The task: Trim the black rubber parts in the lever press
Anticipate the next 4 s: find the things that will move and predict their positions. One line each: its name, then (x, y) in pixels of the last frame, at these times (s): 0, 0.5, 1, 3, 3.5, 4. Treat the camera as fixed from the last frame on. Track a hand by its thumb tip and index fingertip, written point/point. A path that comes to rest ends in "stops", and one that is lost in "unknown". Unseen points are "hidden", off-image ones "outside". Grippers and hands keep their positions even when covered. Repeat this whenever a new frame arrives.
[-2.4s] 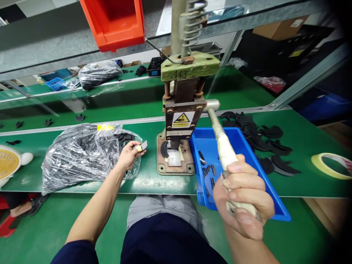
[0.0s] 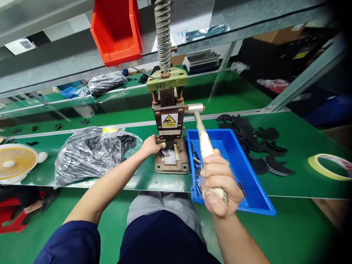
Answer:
tape-wrapped press lever: (206, 147) (213, 130) (240, 102) stops
black rubber crescent: (166, 152) (157, 154) (140, 168) hidden (104, 121) (104, 121)
black rubber crescent: hidden (159, 147) (143, 162) hidden (104, 120) (104, 120)
left hand: (165, 146)/(160, 141) (164, 150)/(158, 148) (148, 167)/(148, 163) unknown
right hand: (206, 191)/(203, 187) (218, 164)/(235, 120) (158, 166)/(158, 168) unknown

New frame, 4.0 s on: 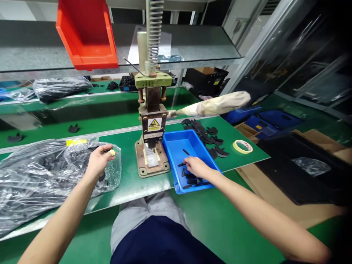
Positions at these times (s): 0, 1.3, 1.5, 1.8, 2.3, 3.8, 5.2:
tape-wrapped press lever: (209, 107) (209, 107) (209, 107) (209, 107) (209, 107) (194, 128) (184, 143)
small black strip: hidden (169, 192) (165, 192) (162, 194) (159, 195) (150, 152) hidden
left hand: (115, 151)/(112, 147) (163, 194)/(169, 191) (159, 195)/(164, 193) (156, 198)/(159, 195) (152, 199)/(156, 196) (142, 158)/(150, 154) (105, 155)/(107, 149)
right hand: (182, 169)/(182, 164) (169, 192)/(170, 192) (167, 195)/(166, 193) (165, 197)/(163, 195) (161, 198)/(159, 196) (210, 136)/(204, 145) (195, 174)/(190, 176)

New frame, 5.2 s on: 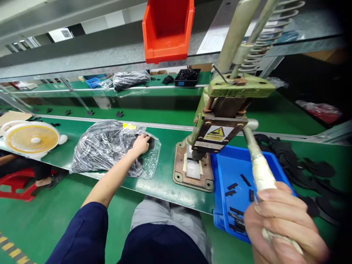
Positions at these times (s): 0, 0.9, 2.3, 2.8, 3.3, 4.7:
black rubber crescent: (150, 143) (150, 149) (188, 157) (188, 160) (188, 158) (181, 158)
left hand: (147, 143)/(150, 138) (152, 152)/(148, 147) (189, 160)/(183, 157) (188, 160)/(184, 157) (190, 159)/(185, 157) (149, 140)/(151, 138)
right hand: (281, 236)/(265, 230) (271, 231)/(262, 227) unknown

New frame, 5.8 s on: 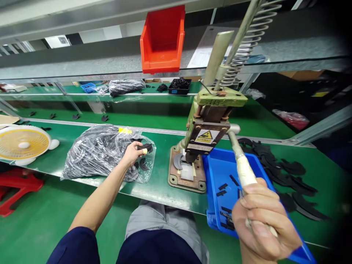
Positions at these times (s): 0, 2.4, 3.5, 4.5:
tape-wrapped press lever: (245, 172) (262, 171) (335, 135) (335, 135)
black rubber crescent: (177, 161) (182, 158) (176, 174) (179, 207)
black rubber crescent: (147, 147) (182, 165) (177, 179) (179, 210)
left hand: (148, 152)/(144, 146) (184, 163)/(180, 159) (178, 181)/(177, 173) (169, 207)/(180, 211)
right hand: (250, 219)/(248, 220) (306, 255)/(270, 211) (183, 187)/(179, 181) (183, 209)/(177, 207)

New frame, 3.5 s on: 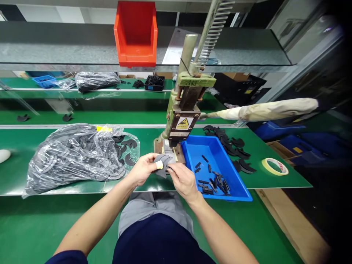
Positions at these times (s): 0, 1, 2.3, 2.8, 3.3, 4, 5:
black rubber crescent: (163, 160) (170, 186) (108, 115) (100, 116) (96, 116) stops
black rubber crescent: (164, 164) (170, 189) (109, 116) (100, 117) (96, 118) stops
small black strip: hidden hidden hidden hidden hidden (198, 170) (177, 187)
left hand: (166, 165)/(163, 160) (161, 189)/(171, 189) (108, 114)/(107, 115) (102, 115)/(99, 115) (111, 115)/(107, 112) (163, 164)/(162, 159) (170, 189)/(174, 188)
right hand: (170, 171)/(166, 167) (172, 188)/(167, 188) unknown

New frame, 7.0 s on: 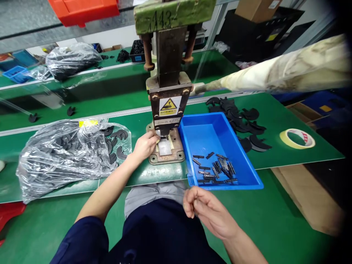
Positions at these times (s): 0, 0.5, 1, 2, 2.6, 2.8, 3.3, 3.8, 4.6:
tape-wrapped press lever: (269, 73) (269, 73) (230, 131) (211, 136) stops
black rubber crescent: hidden hidden hidden (120, 152) (127, 151) (135, 153) (141, 163) (143, 154) (156, 141)
left hand: (157, 141)/(160, 140) (152, 143)/(162, 140) (152, 143)/(162, 141) (121, 156)/(117, 152) (128, 154)/(125, 151) (135, 157)/(135, 157) (135, 163)/(135, 159) (145, 159)/(141, 156) (158, 141)/(151, 141)
right hand: (194, 200)/(189, 203) (263, 158)/(262, 126) (278, 194)/(233, 173) (235, 196)/(213, 180) (235, 196)/(213, 180) (234, 195)/(214, 182) (238, 199)/(213, 182) (236, 195)/(214, 180) (236, 190)/(215, 178)

